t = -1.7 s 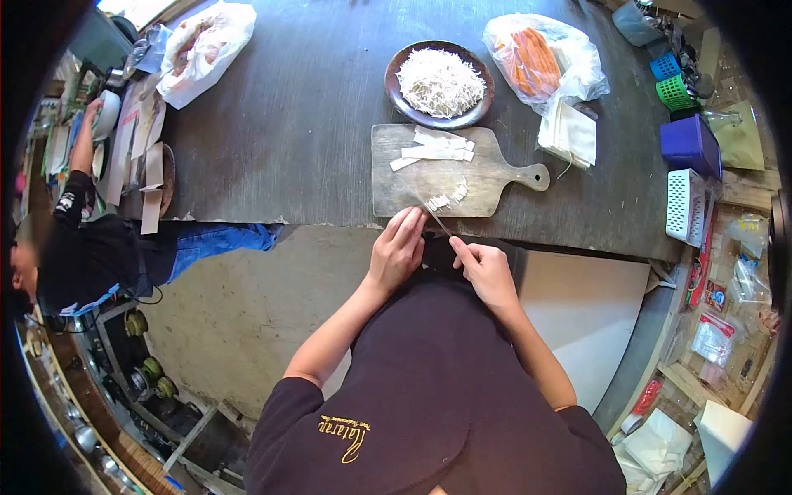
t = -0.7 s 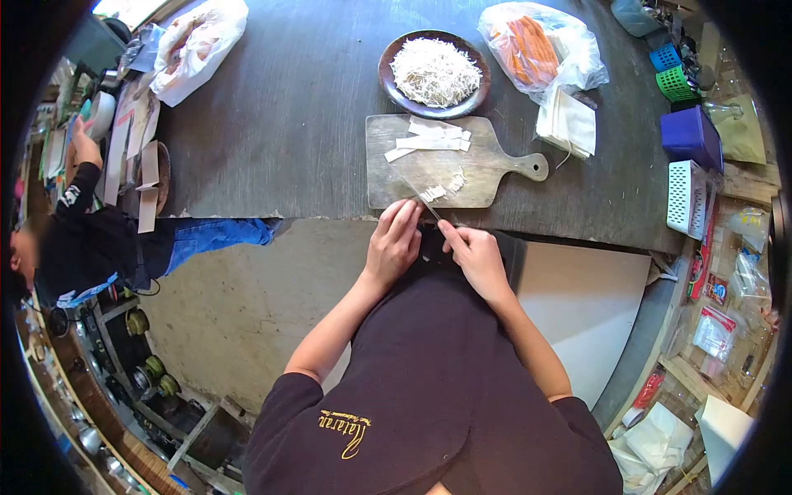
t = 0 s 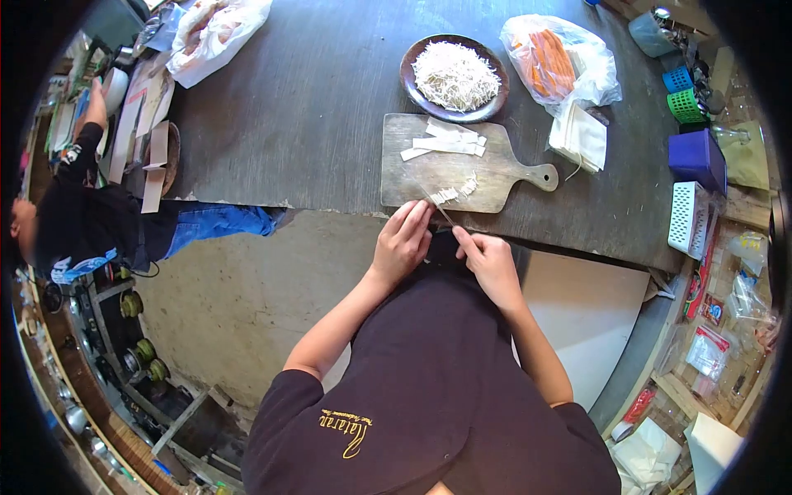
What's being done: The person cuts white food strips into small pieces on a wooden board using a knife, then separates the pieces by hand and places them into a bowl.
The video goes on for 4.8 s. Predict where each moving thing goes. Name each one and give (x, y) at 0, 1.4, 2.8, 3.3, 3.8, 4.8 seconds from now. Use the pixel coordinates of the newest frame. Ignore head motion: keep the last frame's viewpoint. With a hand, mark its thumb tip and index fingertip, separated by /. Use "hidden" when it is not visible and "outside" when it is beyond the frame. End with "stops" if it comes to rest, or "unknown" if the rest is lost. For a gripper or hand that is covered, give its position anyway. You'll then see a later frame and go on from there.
green-handled kitchen knife: (443, 214) (448, 220) (471, 197) (467, 207) (471, 221) (462, 208)
short white food strip: (437, 199) (437, 198) hidden hidden hidden (452, 195)
left hand: (423, 229)/(429, 205) (420, 229)/(428, 207) (449, 213)/(452, 195) (439, 218)/(447, 199) (438, 219)/(449, 198) (446, 213)/(449, 200)
right hand: (456, 230)/(461, 257) (459, 235)/(464, 265) (485, 230)/(486, 200) (487, 251)/(479, 221) (490, 266)/(481, 235) (481, 253)/(472, 217)

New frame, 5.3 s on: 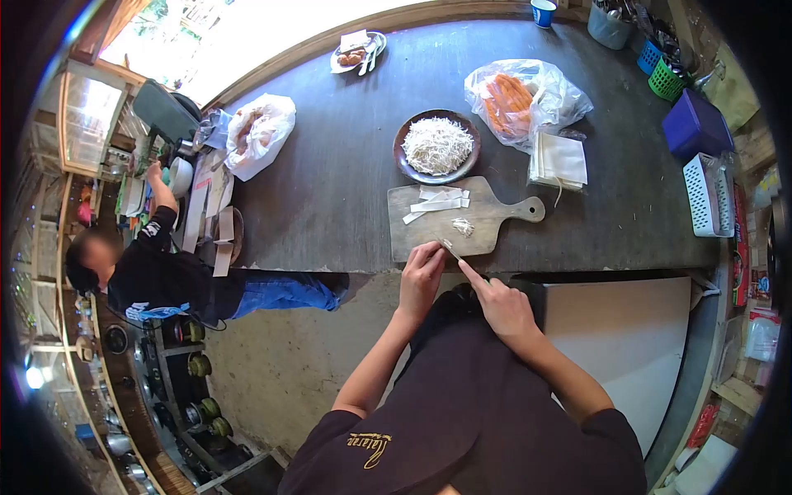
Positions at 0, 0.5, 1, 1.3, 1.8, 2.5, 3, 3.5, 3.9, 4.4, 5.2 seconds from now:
right hand: (482, 291)/(461, 260) (479, 291)/(463, 263) (477, 284)/(457, 254) (486, 296)/(464, 263) (476, 289)/(459, 260) (475, 289)/(457, 257) (475, 292)/(457, 260) (469, 274)/(460, 247) (481, 286)/(468, 257) (489, 293)/(473, 265) (482, 290)/(467, 260)

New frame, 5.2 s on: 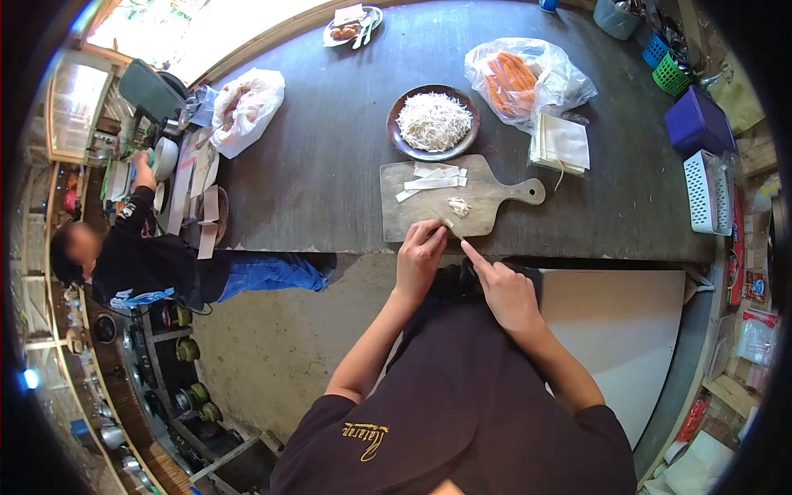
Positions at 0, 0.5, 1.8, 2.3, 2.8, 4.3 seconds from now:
green-handled kitchen knife: (457, 235) (456, 234) (441, 222) (442, 221) (447, 230) (441, 223)
right hand: (479, 273)/(464, 242) (484, 275)/(465, 243) (475, 265)/(454, 230) (475, 264)/(454, 228) (482, 274)/(459, 237) (462, 257)/(450, 226)

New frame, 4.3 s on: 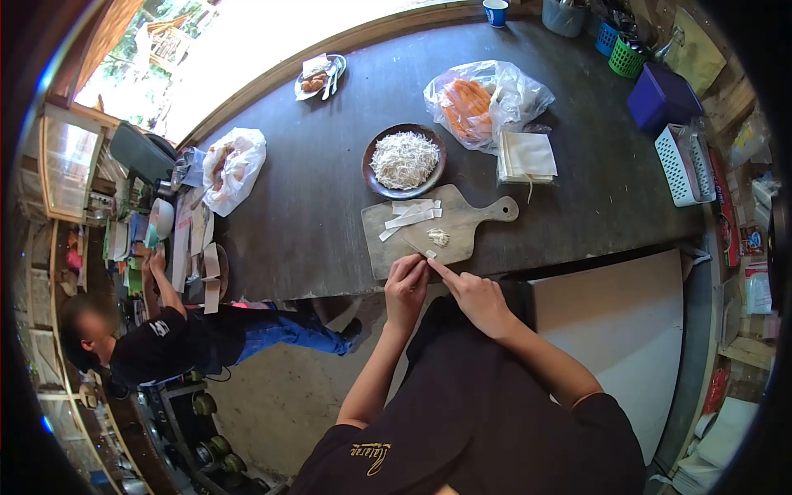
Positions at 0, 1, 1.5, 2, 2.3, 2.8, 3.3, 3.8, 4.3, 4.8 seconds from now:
green-handled kitchen knife: (422, 255) (430, 262) (431, 262) (429, 260) (429, 261) (439, 258) (431, 265) (426, 254) stops
right hand: (447, 284)/(431, 257) (454, 293)/(438, 265) (452, 292)/(440, 266) (450, 290)/(437, 265) (452, 291)/(438, 265) (458, 287)/(446, 259) (459, 295)/(439, 270) (449, 283)/(434, 257) stops

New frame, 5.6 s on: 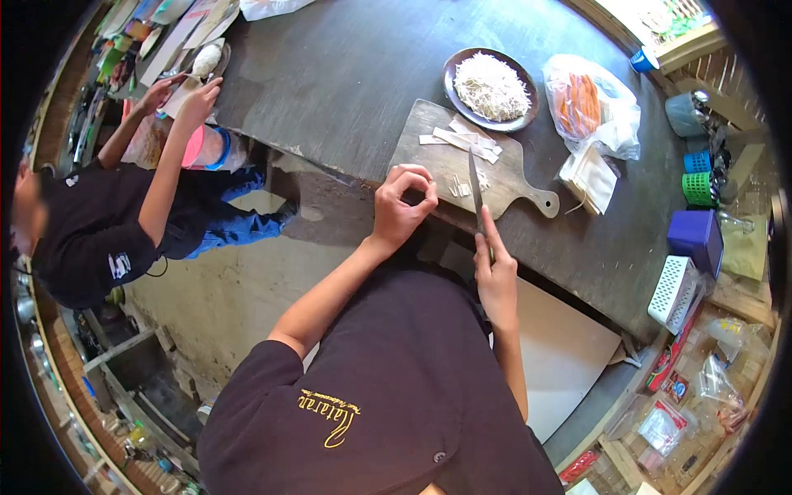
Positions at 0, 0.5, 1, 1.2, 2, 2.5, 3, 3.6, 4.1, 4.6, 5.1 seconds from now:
green-handled kitchen knife: (478, 202) (465, 207) (466, 212) (462, 215) (460, 213) (470, 206) (499, 229) (497, 220) (472, 203) stops
long white food strip: (460, 142) (460, 142) (460, 142) (460, 142) (460, 142) (460, 142) (460, 140) (458, 149) (451, 180) stops
left hand: (433, 190)/(427, 190) (428, 189)/(426, 183) (414, 177)/(421, 180) (416, 172)/(421, 178) (420, 177)/(421, 181) (429, 153)/(418, 132) (445, 151)/(448, 125) (443, 153)/(441, 146) (443, 190)/(450, 176) (436, 200)/(450, 186) (433, 198)/(451, 184)
right hand: (477, 240)/(487, 209) (468, 249)/(476, 216) (468, 252)/(475, 221) (466, 254)/(473, 223) (466, 258)/(471, 228) (475, 243)/(479, 215) (507, 258)/(510, 236) (490, 258)/(505, 230) (476, 247)/(482, 215) (472, 255)/(474, 226) (473, 257)/(472, 222)

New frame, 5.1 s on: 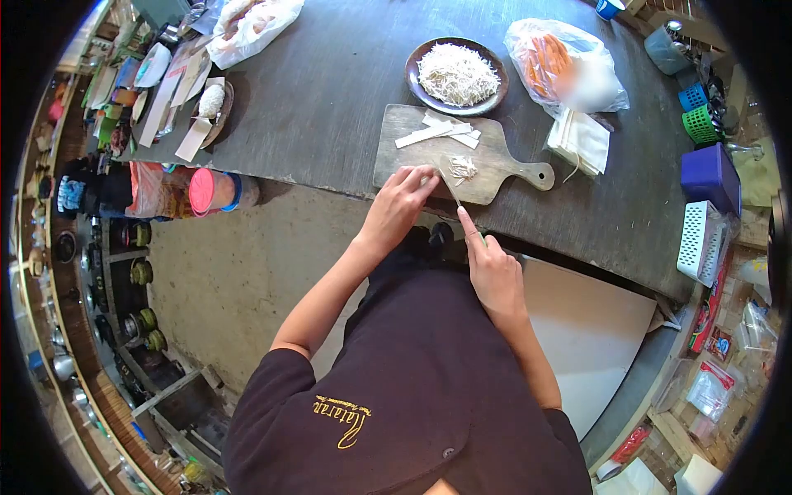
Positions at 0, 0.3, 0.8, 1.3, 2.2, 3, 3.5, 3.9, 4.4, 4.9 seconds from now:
green-handled kitchen knife: (455, 198) (452, 194) (456, 195) (456, 194) (454, 192) (441, 174) (452, 191) (443, 176) (452, 192) (455, 196)
left hand: (420, 196)/(434, 178) (421, 196)/(434, 178) (435, 202)/(436, 178) (434, 206)/(434, 175) stops
right hand: (472, 246)/(461, 210) (474, 239)/(458, 202) (471, 239)/(464, 204) (469, 240)/(462, 207) (469, 236)/(462, 203) (458, 216)/(452, 183) (467, 236)/(460, 203) (458, 220)/(453, 187) (466, 237)/(461, 203) (468, 242)/(465, 208)

